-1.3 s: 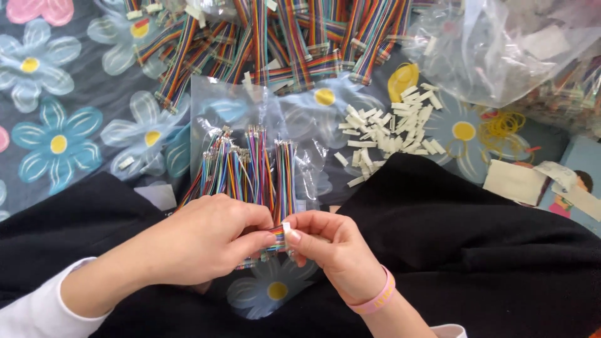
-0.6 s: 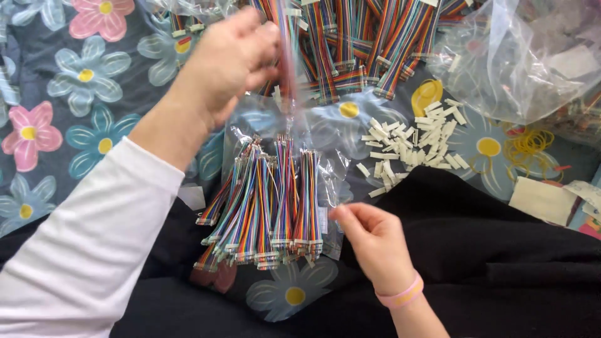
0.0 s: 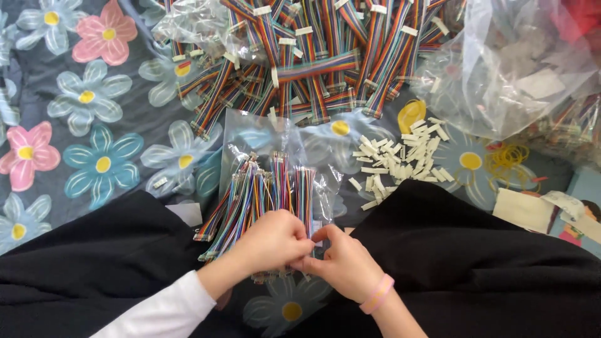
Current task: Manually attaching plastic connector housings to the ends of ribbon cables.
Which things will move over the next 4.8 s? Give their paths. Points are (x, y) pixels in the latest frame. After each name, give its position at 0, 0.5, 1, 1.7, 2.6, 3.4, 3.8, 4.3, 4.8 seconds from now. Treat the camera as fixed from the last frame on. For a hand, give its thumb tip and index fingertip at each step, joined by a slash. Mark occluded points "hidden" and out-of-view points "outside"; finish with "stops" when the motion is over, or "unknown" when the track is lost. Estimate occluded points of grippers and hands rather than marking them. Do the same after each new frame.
rainbow ribbon cable: (305, 216) (307, 194) (287, 206) (286, 291) (274, 302) (249, 283) (243, 282) (244, 286) (247, 297)
white plastic connector housing: hidden hidden hidden hidden hidden hidden (322, 230) (312, 246) (302, 263)
white plastic connector housing: hidden hidden hidden hidden hidden (316, 221) (311, 190) stops
left hand: (304, 246)/(296, 257) (312, 252)/(331, 251) (295, 211)/(308, 219) (317, 258)/(319, 268) (319, 258)/(317, 273) (293, 267)/(299, 277) (289, 265)/(292, 275) (287, 275)/(291, 285) (294, 301)/(295, 307)
right hand: (297, 264)/(315, 247) (320, 251)/(311, 260) (304, 266)/(306, 279) (337, 231)/(313, 234) (332, 233)/(318, 239) (322, 249)/(306, 232) (325, 241)/(312, 221) (313, 264)/(297, 263) (312, 271)/(302, 264)

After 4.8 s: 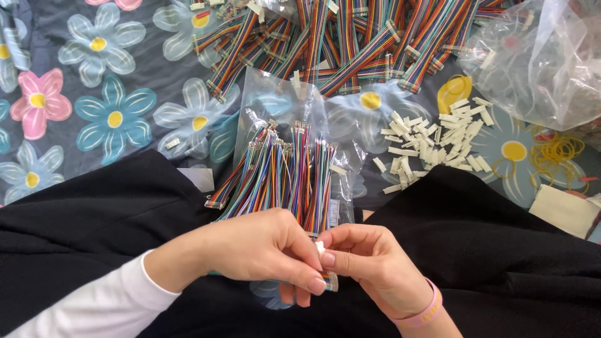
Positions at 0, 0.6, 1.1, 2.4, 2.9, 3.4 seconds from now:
rainbow ribbon cable: (263, 278) (254, 258) (250, 255) (249, 256) (248, 253) (252, 249)
left hand: (314, 288)/(313, 294) (308, 262)/(299, 274) (308, 257)/(297, 270) (309, 255)/(297, 265) (307, 255)/(298, 263) (304, 249)/(289, 267)
right hand: (330, 258)/(319, 249) (341, 253)/(328, 243) (340, 249)/(327, 239) (332, 249)/(321, 242) (328, 248)/(320, 242) (323, 251)/(318, 241)

